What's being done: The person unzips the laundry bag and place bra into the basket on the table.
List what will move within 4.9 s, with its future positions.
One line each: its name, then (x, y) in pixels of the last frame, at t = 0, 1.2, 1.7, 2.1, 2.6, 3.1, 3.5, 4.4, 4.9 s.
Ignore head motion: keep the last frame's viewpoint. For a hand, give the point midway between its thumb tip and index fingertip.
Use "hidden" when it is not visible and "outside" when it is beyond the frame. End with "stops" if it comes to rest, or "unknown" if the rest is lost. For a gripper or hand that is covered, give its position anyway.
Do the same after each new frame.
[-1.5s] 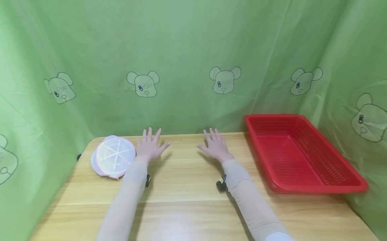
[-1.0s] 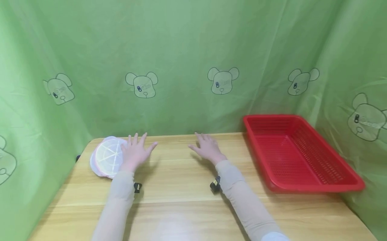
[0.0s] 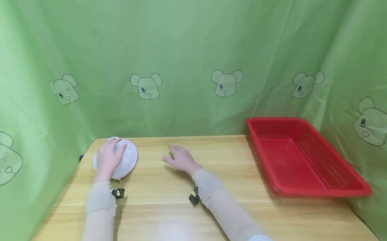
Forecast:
round white mesh laundry bag with pink trim: (117, 158) (117, 158) (118, 158) (117, 158) (124, 159) (130, 160) (139, 161) (158, 165) (169, 168)
left hand: (134, 141) (112, 148) (110, 153) (109, 154) (117, 154) (124, 155) (134, 156) (155, 160) (166, 164)
right hand: (175, 151) (157, 156) (155, 154) (152, 155) (150, 155) (158, 156) (166, 156) (184, 159) (195, 163)

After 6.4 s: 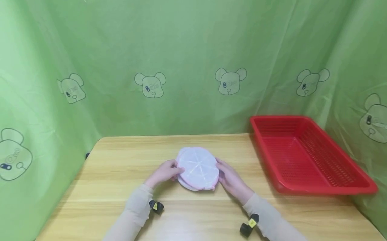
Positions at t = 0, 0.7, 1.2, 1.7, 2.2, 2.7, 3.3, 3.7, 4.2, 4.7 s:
right hand: (225, 160) (226, 181) (225, 186) (224, 186) (225, 183) (226, 183) (225, 184) (226, 183) (226, 182) (227, 178)

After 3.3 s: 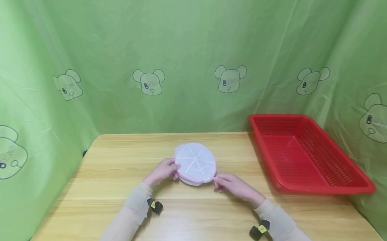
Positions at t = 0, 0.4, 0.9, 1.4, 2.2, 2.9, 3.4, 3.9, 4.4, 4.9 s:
left hand: (191, 166) (191, 166) (191, 167) (191, 167) (190, 168) (189, 167) (191, 174) stops
right hand: (224, 183) (225, 182) (225, 180) (226, 176) (226, 175) (223, 183) (218, 187) (214, 190) stops

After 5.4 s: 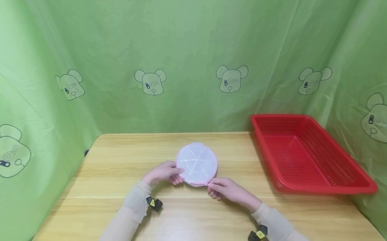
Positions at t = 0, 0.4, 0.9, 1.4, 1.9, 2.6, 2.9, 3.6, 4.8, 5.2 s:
right hand: (218, 188) (219, 188) (220, 187) (221, 186) (222, 184) (224, 183) (225, 182) (223, 183) (218, 187) (219, 187)

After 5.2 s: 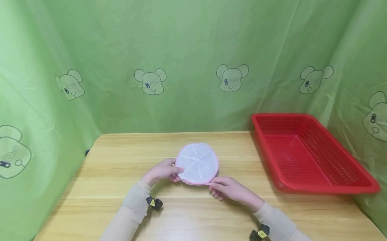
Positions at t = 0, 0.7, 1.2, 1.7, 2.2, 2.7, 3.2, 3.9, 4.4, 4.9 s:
right hand: (219, 187) (221, 187) (222, 186) (224, 183) (225, 183) (226, 182) (227, 180) (227, 180) (226, 181) (224, 184)

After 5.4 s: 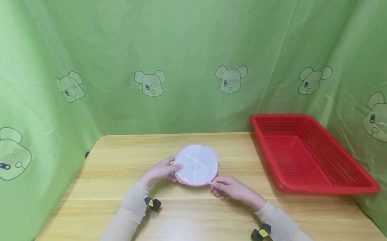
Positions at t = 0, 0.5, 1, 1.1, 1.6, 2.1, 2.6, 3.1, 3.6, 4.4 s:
right hand: (221, 187) (220, 187) (220, 188) (221, 188) (222, 186) (223, 185) (224, 184) (226, 182) stops

